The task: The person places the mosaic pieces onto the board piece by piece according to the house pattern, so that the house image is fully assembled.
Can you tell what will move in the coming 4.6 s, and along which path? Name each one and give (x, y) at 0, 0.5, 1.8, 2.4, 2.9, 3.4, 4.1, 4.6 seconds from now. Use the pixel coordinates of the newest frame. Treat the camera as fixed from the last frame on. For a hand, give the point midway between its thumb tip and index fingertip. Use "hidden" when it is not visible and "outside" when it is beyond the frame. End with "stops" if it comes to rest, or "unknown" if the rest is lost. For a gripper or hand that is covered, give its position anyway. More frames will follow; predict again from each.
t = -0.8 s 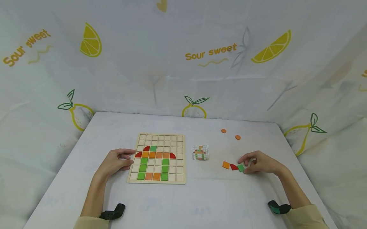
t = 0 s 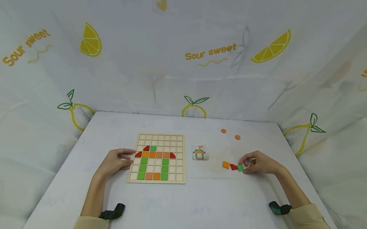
green square tile: (241, 168) (241, 168) (231, 155) (214, 145) (198, 139) (180, 139) (161, 144) (160, 148)
right hand: (247, 170) (246, 170) (237, 158) (220, 148) (203, 142) (185, 142) (167, 146) (165, 150)

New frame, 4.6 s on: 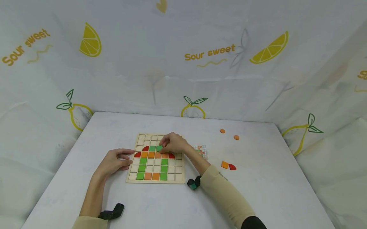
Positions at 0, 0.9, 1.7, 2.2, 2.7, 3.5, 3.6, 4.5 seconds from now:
right hand: (164, 150) (165, 149) (189, 138) (208, 135) (226, 142) (236, 164) (236, 166) (236, 169)

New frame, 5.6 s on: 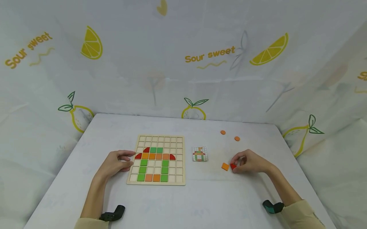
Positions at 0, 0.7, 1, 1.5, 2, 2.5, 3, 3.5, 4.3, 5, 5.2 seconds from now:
red quarter-circle tile: (233, 166) (232, 156) (227, 151) (217, 144) (201, 139) (185, 141) (172, 143) (166, 147) (165, 151) stops
right hand: (238, 169) (237, 159) (232, 154) (220, 147) (205, 142) (188, 144) (175, 146) (169, 150) (169, 151) (179, 143) (185, 141)

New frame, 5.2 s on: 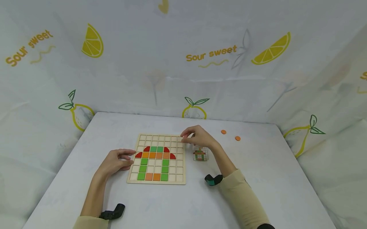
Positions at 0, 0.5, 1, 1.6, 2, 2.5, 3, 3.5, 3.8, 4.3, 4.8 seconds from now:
orange square tile: (226, 166) (226, 166) (226, 166) (226, 166) (226, 166) (226, 166) (226, 166) (226, 166) (225, 163) (217, 152) (203, 143)
right hand: (186, 140) (204, 138) (221, 143) (232, 159) (232, 166) (230, 168) (230, 169) (230, 169) (230, 166) (221, 155) (206, 146)

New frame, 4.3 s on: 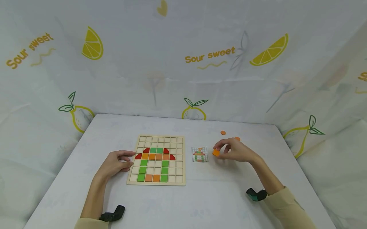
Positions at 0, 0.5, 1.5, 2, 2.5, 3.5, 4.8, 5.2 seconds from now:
orange square tile: (216, 153) (202, 144) (172, 140) (163, 143) stops
right hand: (221, 156) (206, 147) (175, 142) (166, 144) (164, 145) (178, 135) (226, 127) (228, 131)

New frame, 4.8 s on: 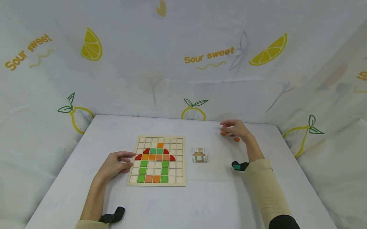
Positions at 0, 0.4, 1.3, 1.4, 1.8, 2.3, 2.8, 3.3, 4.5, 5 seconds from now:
orange round tile: (223, 134) (223, 133) (223, 133) (223, 133) (223, 133) (223, 132) (220, 128) (208, 124) (170, 131) (162, 138)
right hand: (226, 127) (228, 131) (226, 133) (226, 133) (226, 133) (227, 132) (223, 129) (211, 125) (172, 133) (164, 140)

